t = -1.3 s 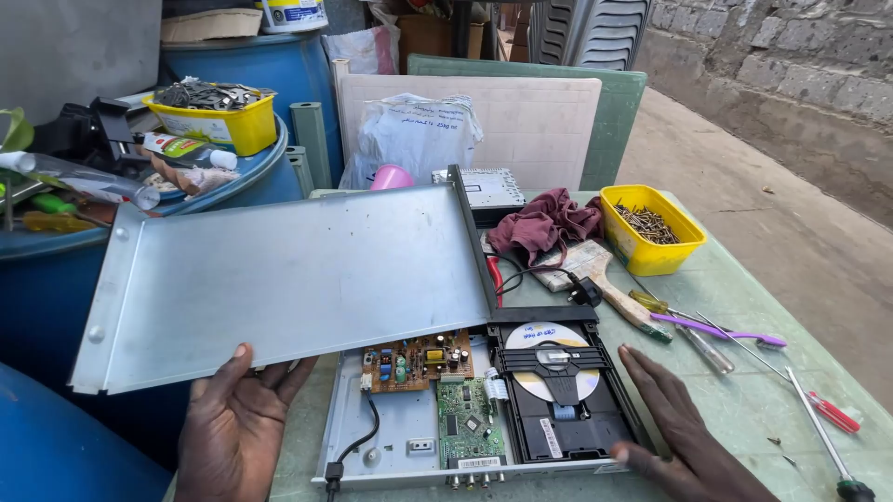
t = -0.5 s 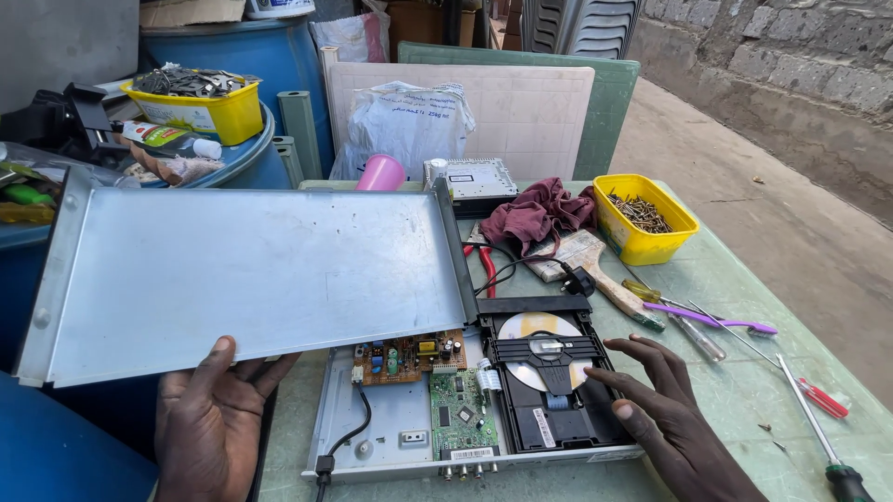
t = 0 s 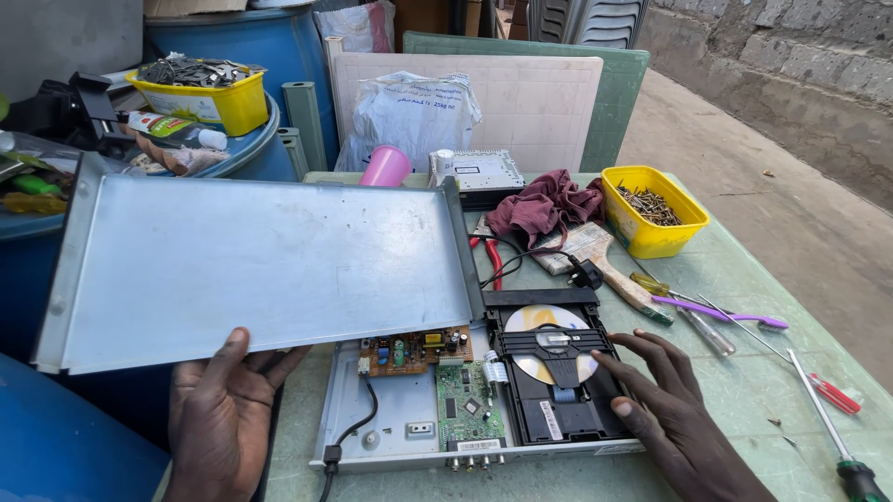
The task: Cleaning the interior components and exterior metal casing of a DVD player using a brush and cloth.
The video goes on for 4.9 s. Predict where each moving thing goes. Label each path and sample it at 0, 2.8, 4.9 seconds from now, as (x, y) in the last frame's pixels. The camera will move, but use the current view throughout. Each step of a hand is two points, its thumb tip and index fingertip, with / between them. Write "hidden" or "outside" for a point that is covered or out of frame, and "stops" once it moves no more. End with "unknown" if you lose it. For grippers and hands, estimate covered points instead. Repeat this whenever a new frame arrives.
silver metal DVD player cover: (265, 269) (305, 340) hidden
maroon cloth: (547, 205) (547, 205) (564, 496)
left hand: (244, 332)/(225, 288) (171, 314)/(199, 297) unknown
right hand: (620, 396)/(589, 355) (626, 407)/(638, 435) outside/(601, 467)

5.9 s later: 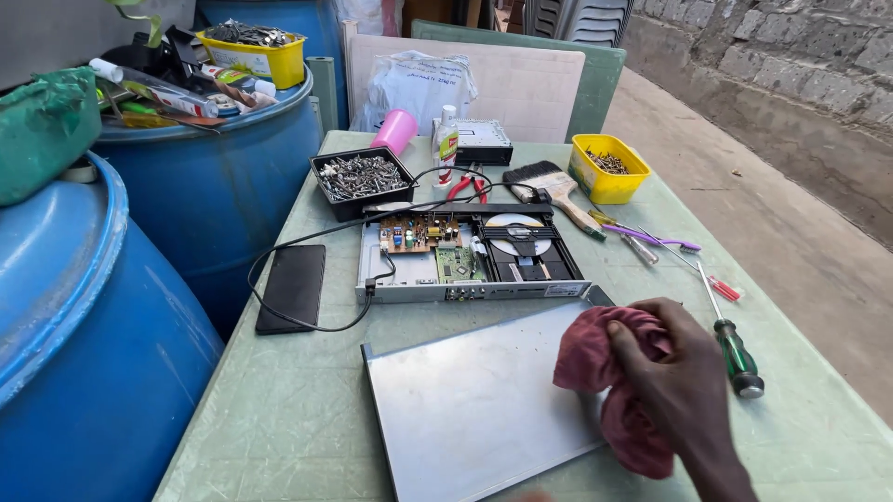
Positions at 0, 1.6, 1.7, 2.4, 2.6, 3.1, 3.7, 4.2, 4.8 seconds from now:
maroon cloth: (614, 376) (668, 340) (653, 334) (605, 330) (606, 327) (613, 250) stops
wide wooden paintbrush: (554, 191) (554, 191) (554, 191) (554, 191) (554, 191) (554, 191) (539, 152) (598, 283) (581, 317)
open DVD player chassis: (472, 254) (472, 254) (472, 254) (460, 256) (461, 261) (460, 265) stops
left hand: (426, 497)/(423, 450) (320, 384)/(323, 359) (366, 352)/(330, 301) (387, 323)/(354, 297) (387, 326)/(352, 295) (383, 332)/(349, 296) (377, 351)/(351, 314) (438, 323)/(436, 284) (475, 381)/(488, 330)
right hand: (613, 330)/(620, 323) (635, 293)/(650, 306) (600, 291)/(608, 290) (554, 296)/(588, 300) (566, 288)/(588, 291) (585, 210)/(594, 214) (553, 184)/(561, 171) (658, 296)/(641, 288) (574, 287)/(576, 283)

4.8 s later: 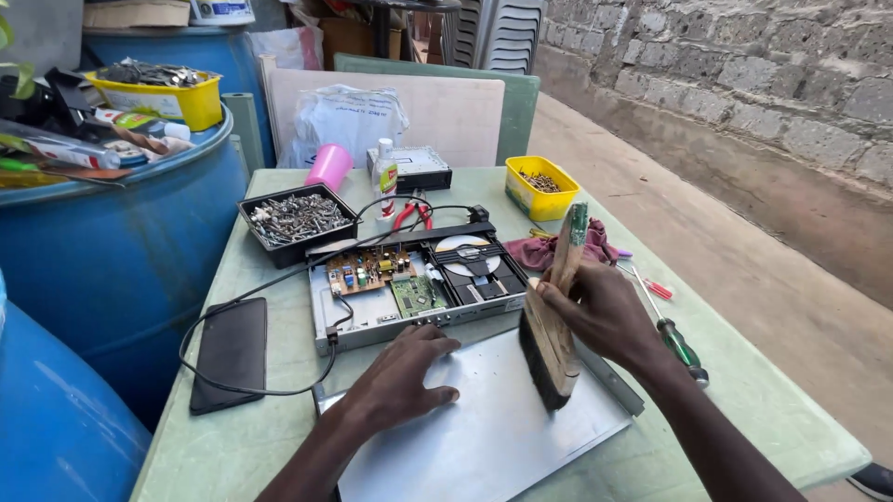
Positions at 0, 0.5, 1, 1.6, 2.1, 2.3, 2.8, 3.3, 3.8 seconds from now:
wide wooden paintbrush: (555, 321) (632, 362) (634, 380) (458, 353) (523, 363) (427, 408) (416, 390) (499, 389) (476, 419)
left hand: (456, 402)/(461, 348) (448, 409)/(454, 370) (448, 418)/(453, 376) (333, 499)/(327, 463) (351, 487)/(336, 449) (339, 493)/(334, 446) (319, 501)/(332, 451) outside/(335, 453) outside/(336, 453)
right hand: (542, 292)/(541, 288) (588, 311)/(612, 333) (606, 325)/(655, 350) (453, 306)/(470, 331) (529, 316)/(530, 323) (444, 345)/(441, 371) (429, 343)/(412, 362) (503, 354)/(495, 348) (488, 389)/(477, 385)

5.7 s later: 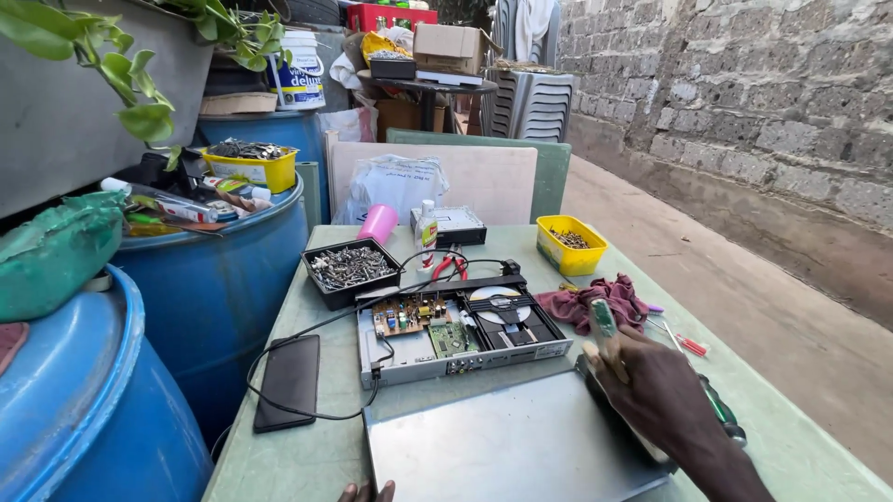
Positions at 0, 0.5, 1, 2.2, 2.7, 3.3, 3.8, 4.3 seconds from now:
wide wooden paintbrush: (611, 376) (598, 396) (480, 471) (491, 441) (601, 358) (627, 363) (598, 354) (632, 404)
right hand: (590, 357)/(626, 381) (599, 420)/(613, 446) (503, 445)/(494, 457) (500, 400)/(497, 418) (588, 339)/(604, 360) (610, 330)/(622, 350) (582, 330)/(594, 351) (607, 372)/(644, 397)

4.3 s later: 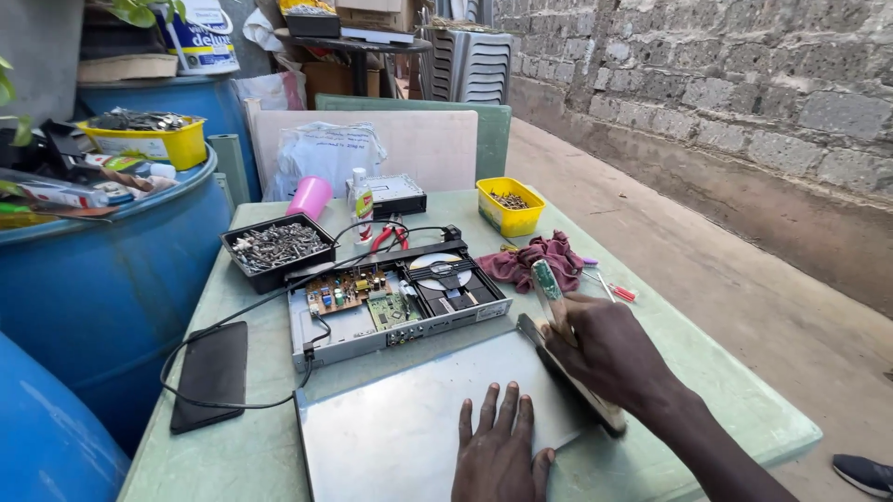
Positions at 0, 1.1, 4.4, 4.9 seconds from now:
wide wooden paintbrush: (569, 356) (584, 413) (694, 365) (621, 362)
left hand: (553, 456)/(527, 399) (474, 492)/(468, 478) unknown
right hand: (545, 327)/(580, 347) (569, 385)/(593, 413) (644, 311)/(671, 313) (566, 334)/(582, 330)

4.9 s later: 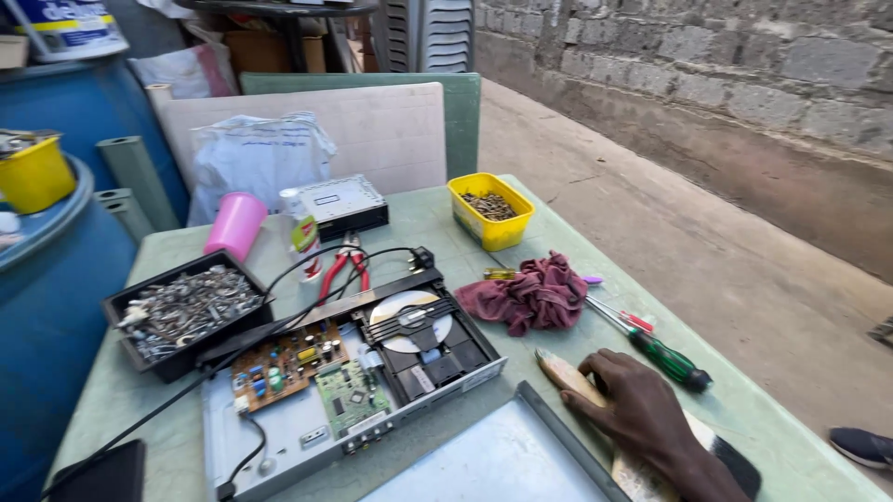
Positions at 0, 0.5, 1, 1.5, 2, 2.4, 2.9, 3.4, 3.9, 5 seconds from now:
wide wooden paintbrush: (635, 439) (651, 424) stops
clear bottle with white cap and green label: (301, 234) (301, 234) (301, 234) (285, 217) (496, 393) outside outside outside outside outside
right hand: (561, 395)/(580, 384) (503, 391)/(502, 383) (447, 332)/(434, 300) (254, 234)/(269, 207) (446, 368)/(436, 284) outside/(690, 477) outside/(584, 441) outside outside/(497, 467) outside

